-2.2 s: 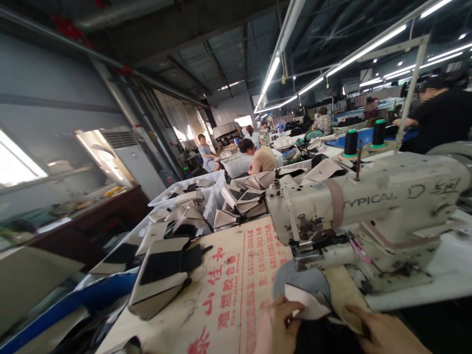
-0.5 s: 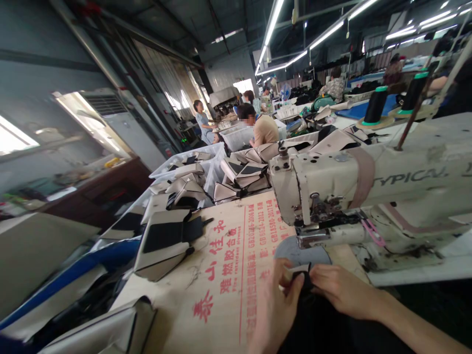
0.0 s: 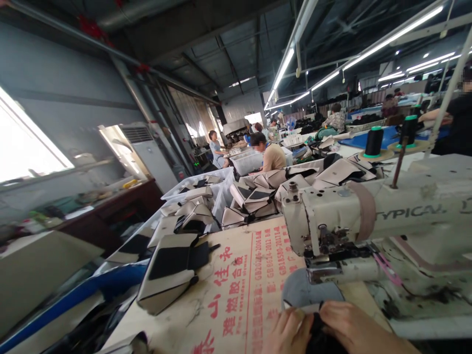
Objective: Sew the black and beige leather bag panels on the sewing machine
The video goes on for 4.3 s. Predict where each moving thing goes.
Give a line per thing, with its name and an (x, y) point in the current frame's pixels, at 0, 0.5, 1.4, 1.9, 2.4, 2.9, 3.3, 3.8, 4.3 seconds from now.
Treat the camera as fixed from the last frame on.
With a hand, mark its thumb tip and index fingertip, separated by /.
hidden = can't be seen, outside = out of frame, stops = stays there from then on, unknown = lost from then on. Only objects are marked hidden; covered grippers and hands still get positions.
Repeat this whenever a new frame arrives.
black and beige leather bag panel: (317, 336) (312, 329) outside (299, 323) (290, 322) (270, 319) (265, 318) stops
right hand: (328, 328)/(322, 334) (323, 318)/(309, 318) (323, 303)/(316, 305) (316, 272)/(307, 275) (311, 269)/(305, 269) (313, 275)/(307, 272) (312, 267)/(306, 267) (312, 269)/(307, 271) unknown

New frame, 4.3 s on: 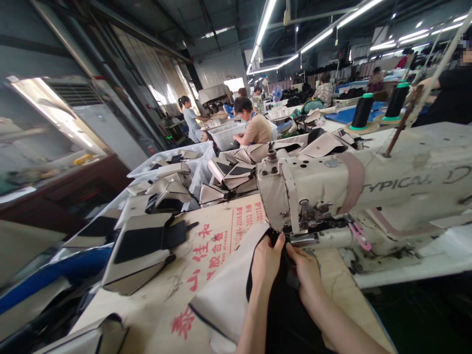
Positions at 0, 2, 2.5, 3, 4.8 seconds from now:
black and beige leather bag panel: (240, 293) (221, 278) stops
left hand: (281, 236)/(276, 249) (286, 247)/(282, 245) (279, 279)/(287, 287) (287, 242)/(281, 241) (286, 239)/(287, 238)

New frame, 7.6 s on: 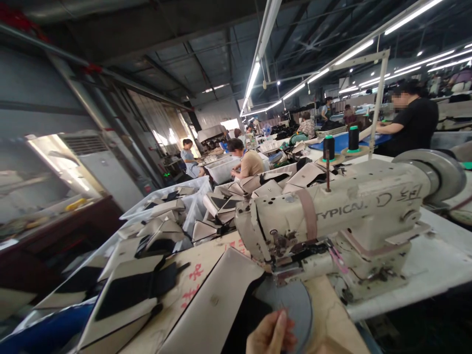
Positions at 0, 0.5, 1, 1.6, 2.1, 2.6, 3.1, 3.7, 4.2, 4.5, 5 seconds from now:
pink thread snips: (337, 260) (340, 265) (317, 349) (305, 315) (316, 306) (310, 311) (296, 289) (301, 296) (291, 286) (301, 279) (301, 276)

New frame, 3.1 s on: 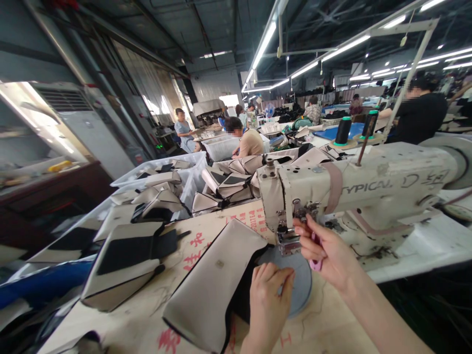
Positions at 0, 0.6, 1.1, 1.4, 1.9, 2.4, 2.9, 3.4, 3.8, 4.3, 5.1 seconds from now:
pink thread snips: (313, 251) (317, 258) (301, 253) (311, 248) (314, 247) (314, 247) (314, 249) (312, 254) (311, 259) (309, 257) (294, 244)
left hand: (291, 275)/(295, 275) (281, 262)/(285, 263) (279, 256)/(284, 254) (276, 245)/(280, 243) (276, 244)/(279, 241) (276, 244)/(279, 240) (277, 243)/(281, 240) (276, 243)/(280, 239) (280, 251)/(281, 239) (273, 251)/(274, 241) (275, 242)/(279, 242)
right hand: (305, 216)/(295, 225) (311, 223)/(299, 236) (286, 248)/(287, 253) (293, 243)/(296, 249) (293, 240)/(296, 243) (293, 240)/(297, 245) (291, 242)/(294, 240) (292, 242)/(290, 240) (303, 255)/(298, 254) (294, 252)/(292, 252) (288, 240)/(288, 236)

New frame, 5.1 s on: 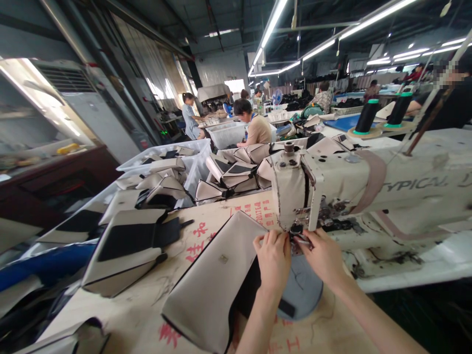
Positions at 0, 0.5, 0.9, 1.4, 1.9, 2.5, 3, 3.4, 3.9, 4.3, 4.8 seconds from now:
pink thread snips: (304, 241) (298, 242) (305, 248) (320, 283) (321, 247) (312, 244) (309, 244) (307, 248) (302, 261) (296, 252) (305, 298)
left hand: (285, 240)/(290, 239) (284, 240)/(290, 240) (285, 244)/(289, 237) (300, 284)/(304, 282) (283, 248)/(284, 255) (287, 257)/(285, 256) (287, 258)/(285, 257) (283, 245)/(286, 236) (287, 263)/(286, 253) (288, 271)/(291, 263) (282, 253)/(290, 262)
right hand: (301, 238)/(301, 234) (301, 238)/(299, 236) (308, 251)/(302, 246) (305, 296)/(300, 284) (303, 241)/(301, 241) (299, 239)/(303, 246) (297, 240)/(300, 243) (295, 246)/(303, 234) (297, 264)/(298, 258) (291, 247)/(295, 249) (302, 300)/(302, 294)

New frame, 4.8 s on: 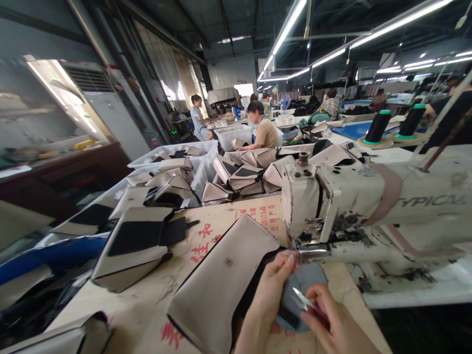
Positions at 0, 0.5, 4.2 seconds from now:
pink thread snips: (313, 308) (328, 275) (385, 248)
right hand: (310, 309)/(309, 303) (309, 269)/(314, 237) (368, 352)/(348, 299)

